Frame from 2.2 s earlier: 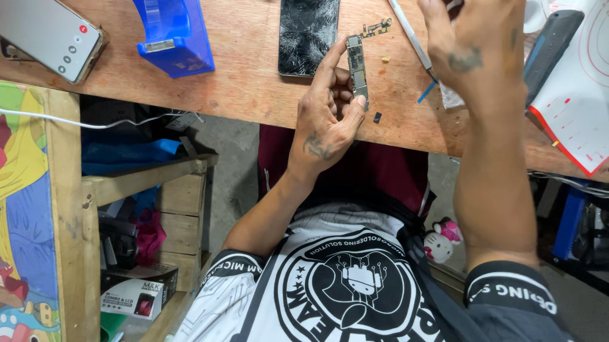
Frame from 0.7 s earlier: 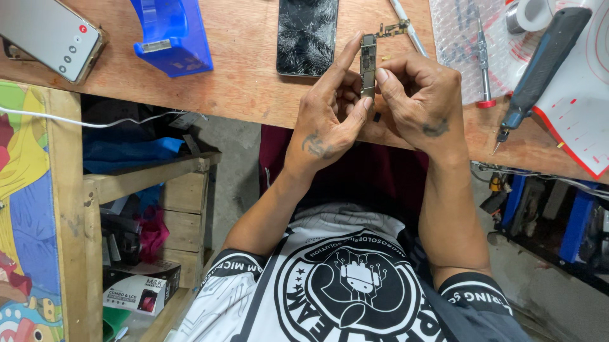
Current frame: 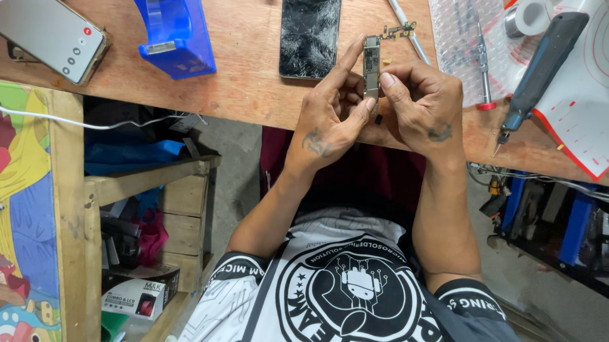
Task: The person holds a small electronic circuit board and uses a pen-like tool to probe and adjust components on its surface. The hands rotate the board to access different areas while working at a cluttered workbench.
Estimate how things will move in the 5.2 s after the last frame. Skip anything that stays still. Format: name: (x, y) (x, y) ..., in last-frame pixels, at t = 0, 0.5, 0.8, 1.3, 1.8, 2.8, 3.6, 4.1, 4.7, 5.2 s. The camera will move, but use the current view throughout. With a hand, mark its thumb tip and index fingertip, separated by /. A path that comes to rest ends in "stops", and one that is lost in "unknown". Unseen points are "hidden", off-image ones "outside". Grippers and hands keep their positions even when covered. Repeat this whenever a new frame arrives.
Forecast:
right hand: (387, 76)/(383, 75) (385, 76)/(383, 76) (389, 76)/(386, 74) (388, 74)/(385, 72) (387, 71)/(387, 72) (389, 73)/(391, 76) (385, 77)/(384, 76) (387, 75)/(384, 75) (400, 62)/(384, 72) (386, 77)/(384, 80)

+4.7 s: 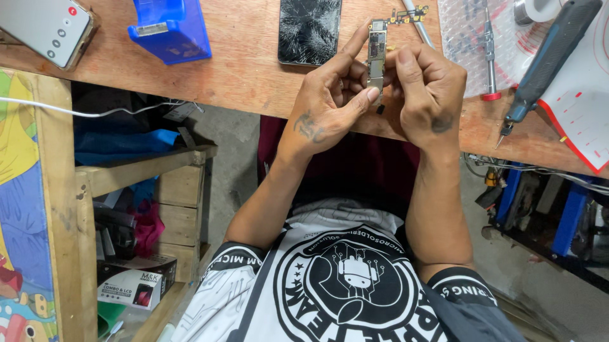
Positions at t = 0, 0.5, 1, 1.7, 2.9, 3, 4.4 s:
left hand: (379, 95)/(366, 23) (379, 97)/(368, 29) (378, 94)/(367, 20) (378, 99)/(368, 25) (380, 97)/(368, 27) (377, 86)/(369, 29) (377, 80)/(372, 40)
right hand: (403, 50)/(385, 61) (387, 66)/(386, 69) (387, 72)/(384, 68) (389, 65)/(388, 59) stops

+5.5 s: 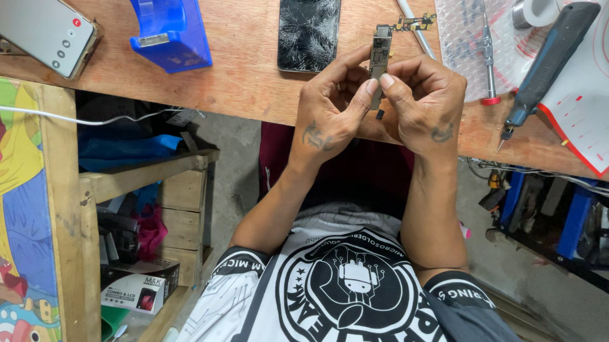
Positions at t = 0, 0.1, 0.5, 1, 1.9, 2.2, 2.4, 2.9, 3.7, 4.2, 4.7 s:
left hand: (376, 85)/(374, 47) (377, 85)/(375, 47) (374, 83)/(371, 44) (375, 90)/(373, 49) (374, 78)/(375, 58) (381, 77)/(381, 66) (383, 76)/(385, 70) (371, 77)/(378, 66) (375, 85)/(377, 78) (383, 83)/(378, 81) (383, 80)/(382, 81)
right hand: (386, 76)/(386, 76) (387, 75)/(387, 76) (381, 79)/(381, 72) (384, 75)/(386, 76) (382, 80)/(383, 78) (388, 79)/(390, 78) (391, 78)/(391, 80) (389, 85)/(388, 76) (389, 82)/(388, 86) (388, 91)/(390, 87) (387, 89)/(390, 86)

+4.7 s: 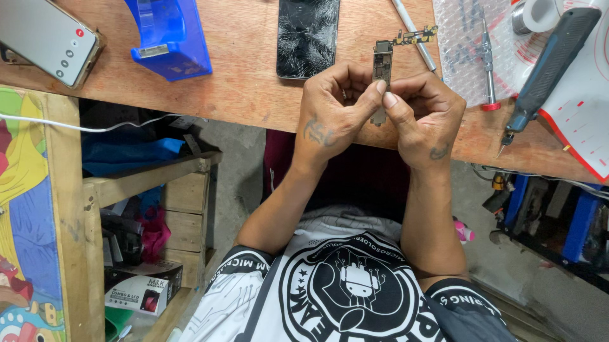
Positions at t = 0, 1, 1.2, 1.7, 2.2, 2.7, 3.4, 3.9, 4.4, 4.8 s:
left hand: (383, 85)/(382, 86) (368, 80)/(378, 77) (373, 82)/(378, 82) (373, 81)/(378, 85) (373, 80)/(378, 84) (374, 82)/(375, 87) stops
right hand: (387, 94)/(390, 90) (392, 91)/(389, 88) (386, 84)/(388, 87) (408, 71)/(389, 93) (391, 82)/(385, 93) (397, 76)/(392, 82) (392, 80)/(391, 84) stops

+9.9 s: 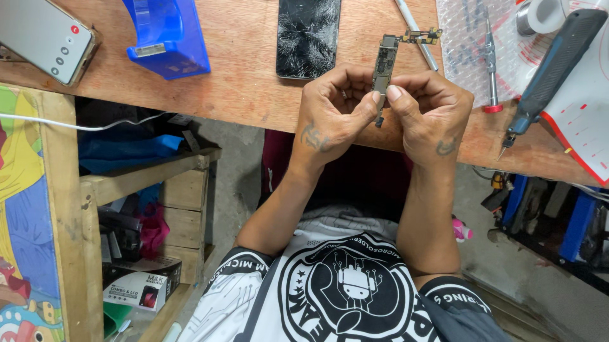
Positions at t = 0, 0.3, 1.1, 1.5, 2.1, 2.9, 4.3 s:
right hand: (393, 87)/(393, 82) (393, 88)/(393, 85) (388, 83)/(390, 86) (405, 74)/(392, 83) (392, 83)/(394, 83) stops

